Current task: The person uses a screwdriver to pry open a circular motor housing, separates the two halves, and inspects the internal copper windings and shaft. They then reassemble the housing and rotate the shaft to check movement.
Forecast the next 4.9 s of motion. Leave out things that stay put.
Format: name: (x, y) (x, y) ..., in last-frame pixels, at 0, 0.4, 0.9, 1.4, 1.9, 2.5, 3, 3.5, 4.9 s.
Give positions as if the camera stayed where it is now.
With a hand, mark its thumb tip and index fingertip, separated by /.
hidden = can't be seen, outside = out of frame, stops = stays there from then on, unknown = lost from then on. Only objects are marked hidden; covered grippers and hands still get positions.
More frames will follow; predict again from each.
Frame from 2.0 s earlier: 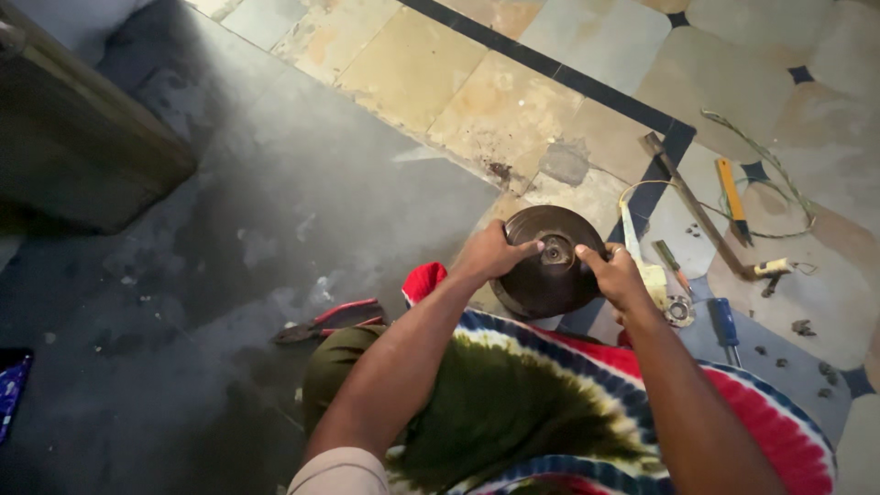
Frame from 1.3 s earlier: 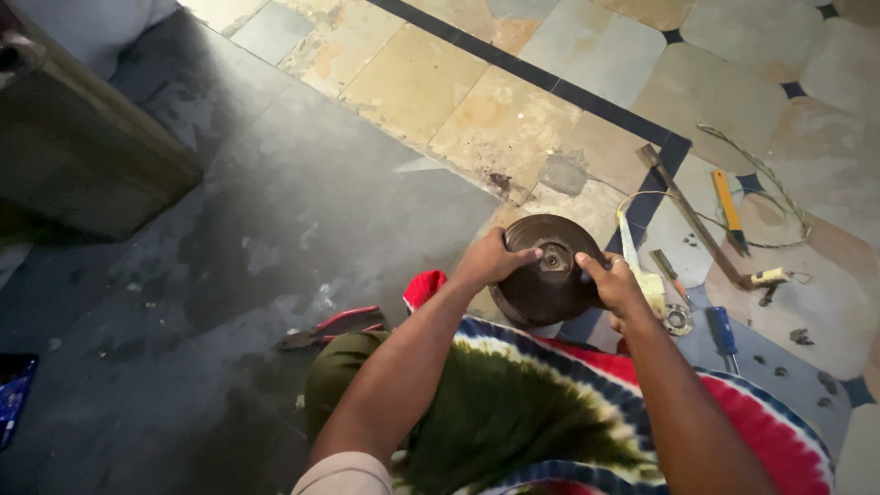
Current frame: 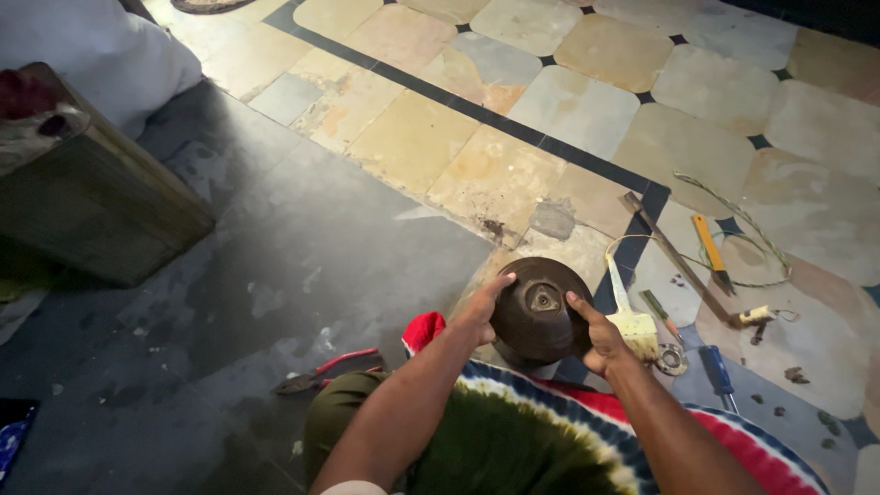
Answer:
brown motor housing half with copper windings and shaft: (542, 308) (540, 308) (542, 307) (544, 309) (543, 311) (546, 296) (488, 292) (498, 306) (512, 313)
left hand: (512, 275)/(524, 284) (509, 275)/(519, 281) (511, 273)/(522, 279) (512, 277)/(520, 286) (512, 278)/(522, 285) (506, 266)/(518, 271) (449, 256)/(499, 254) (480, 272)/(522, 258) (511, 279)/(541, 268)
right hand: (572, 295)/(555, 296) (572, 292)/(557, 292) (573, 291)/(558, 292) (574, 292)/(561, 295) (574, 292)/(560, 298) (577, 289)/(567, 289) (504, 331)/(504, 288) (506, 343)/(494, 312) (576, 284)/(571, 292)

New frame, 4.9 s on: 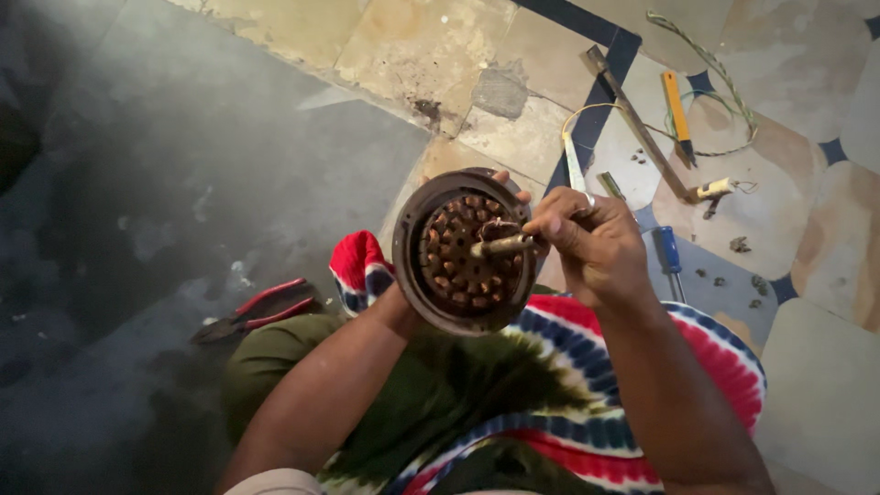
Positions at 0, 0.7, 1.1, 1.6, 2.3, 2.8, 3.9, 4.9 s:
brown motor housing half with copper windings and shaft: (465, 253) (462, 251) (460, 251) (463, 246) (461, 256) (456, 257) (431, 230) (460, 180)
round motor cover with green inner ring: (480, 271) (480, 271) (480, 271) (480, 271) (480, 271) (480, 271) (480, 271) (478, 234)
left hand: (461, 201)/(502, 176) (449, 195)/(499, 173) (431, 185)/(496, 176) (445, 197)/(494, 192) (467, 203)/(494, 209) (436, 223)/(478, 183) (417, 183)/(457, 145) (402, 163)/(442, 152)
right hand: (553, 218)/(544, 229) (531, 280)/(528, 219) (543, 233)/(544, 225) (518, 224)/(517, 200) (529, 211)/(505, 216) (522, 215)/(520, 215) (523, 192)/(515, 185) (545, 151)/(506, 155)

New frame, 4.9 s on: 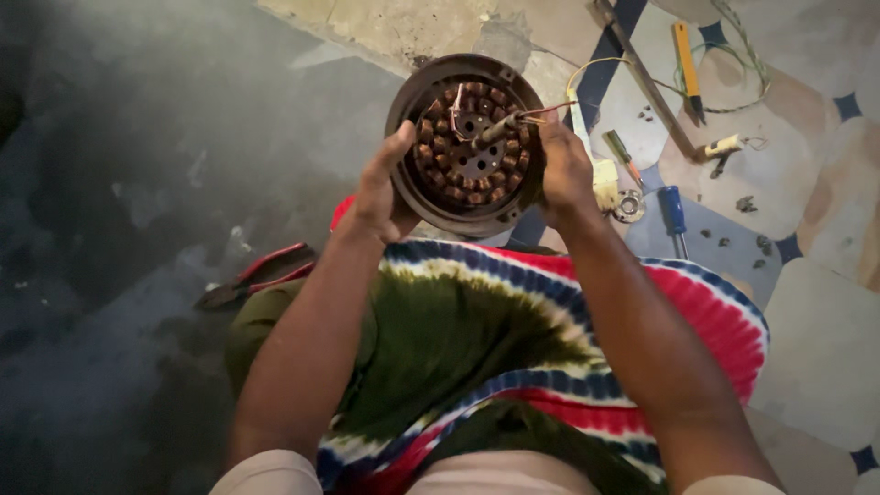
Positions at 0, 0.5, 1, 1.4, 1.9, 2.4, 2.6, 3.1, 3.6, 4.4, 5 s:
brown motor housing half with copper windings and shaft: (467, 144) (411, 119) (345, 153) (361, 146) (443, 139) (484, 154) (485, 159) (489, 169) (488, 170) (464, 179) (460, 180)
round motor cover with green inner ring: (493, 183) (484, 184) (482, 185) (496, 168) (554, 117) (544, 114) (542, 112) (541, 110) (548, 110) (553, 111) (570, 112)
left hand: (406, 125)/(448, 113) (344, 112)/(385, 77) (340, 113)/(385, 81) (342, 108)/(384, 78) (373, 131)/(403, 114) (409, 153)/(439, 147) (415, 157)/(442, 154) (428, 165)/(453, 165) (422, 162)/(448, 165) (422, 171)/(422, 170) (420, 173)/(413, 192)
right hand: (559, 112)/(517, 118) (468, 233)/(482, 184) (464, 247)/(466, 183) (487, 205)/(509, 149) (570, 114)/(571, 91) (555, 114)/(557, 87) (556, 111)/(558, 87) (552, 112)/(555, 85) (565, 104)/(562, 84) (561, 105)/(564, 103) (579, 114)/(588, 99)

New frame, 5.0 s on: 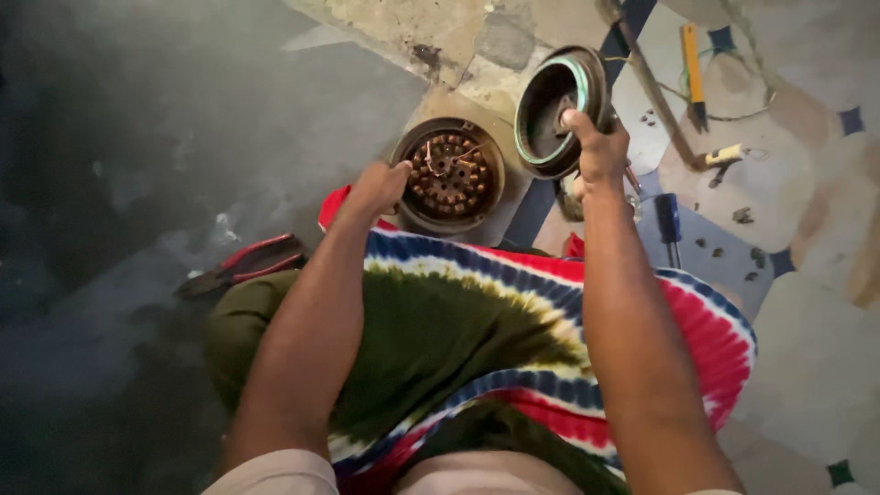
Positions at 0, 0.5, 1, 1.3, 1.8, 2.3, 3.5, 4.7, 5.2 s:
brown motor housing half with copper windings and shaft: (448, 175) (402, 241) (402, 241) (402, 241) (402, 241) (402, 241) (459, 204) (465, 232) (465, 232)
round motor cover with green inner ring: (561, 113) (624, 81) (485, 138) (454, 93) (422, 87) (407, 68) (469, 112) (485, 162) (481, 174)
left hand: (407, 164)/(398, 182) (426, 99)/(426, 81) (414, 116)/(457, 112) (396, 101)/(427, 87) (379, 92)/(399, 84) (372, 87)/(379, 71) (443, 143)/(439, 87) (455, 175)/(478, 139) (451, 216)/(492, 164)
right hand: (570, 116)/(580, 101) (672, 114)/(665, 68) (547, 144)/(519, 122) (563, 115)/(526, 117) (474, 176)/(477, 160) (474, 164)/(468, 159) (461, 158)/(468, 157) (527, 144)/(502, 148) (530, 144)/(508, 142)

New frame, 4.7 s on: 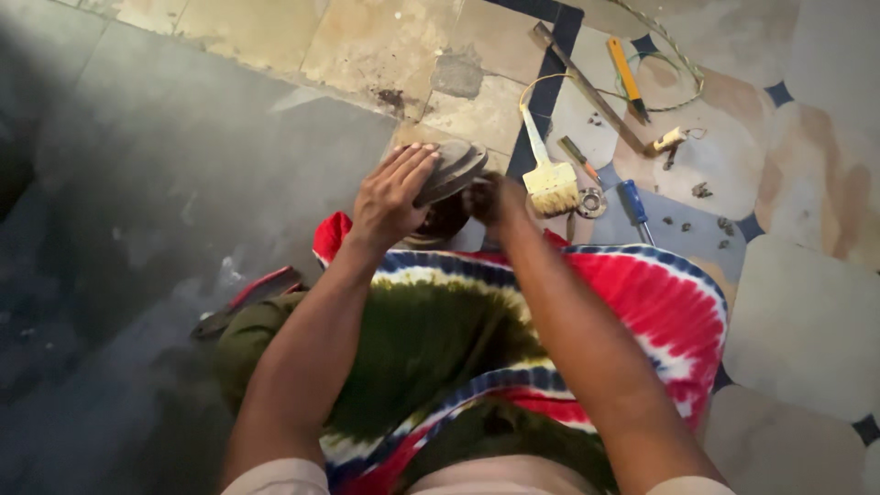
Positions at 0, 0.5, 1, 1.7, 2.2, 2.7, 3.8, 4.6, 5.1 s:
round motor cover with green inner ring: (445, 173) (450, 189) (442, 191) stops
left hand: (424, 189)/(435, 155) (427, 226)/(451, 173) (396, 162)/(406, 174) (407, 164)/(400, 165) (407, 160)/(398, 161) (403, 155)/(397, 156) (405, 161)/(397, 166) stops

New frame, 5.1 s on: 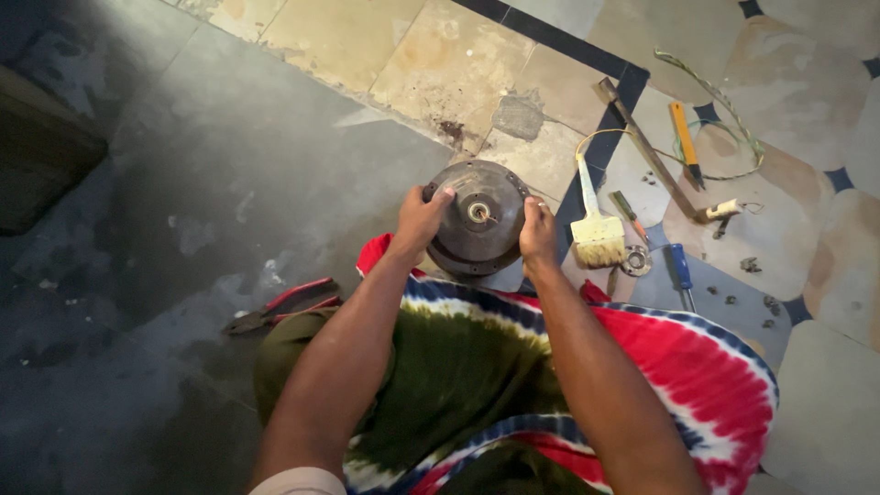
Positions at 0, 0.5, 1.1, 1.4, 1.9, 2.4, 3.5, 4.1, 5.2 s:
round motor cover with green inner ring: (477, 216) (478, 215) (494, 200) (538, 159) (578, 133) (560, 130) (541, 154) stops
left hand: (448, 191)/(440, 195) (449, 189)/(443, 191) (451, 183)/(445, 166) (459, 152)/(463, 129) (438, 152)/(439, 144) (445, 160)/(448, 152) (441, 156)/(443, 149) (442, 159)/(445, 152) (482, 233)/(487, 200)
right hand: (531, 200)/(519, 201) (535, 200)/(524, 196) (567, 181)/(540, 175) (608, 153)/(588, 138) (588, 109)/(594, 118) (551, 141)/(562, 130) (534, 203)/(535, 175) (533, 210)/(532, 179) (557, 239)/(554, 208)

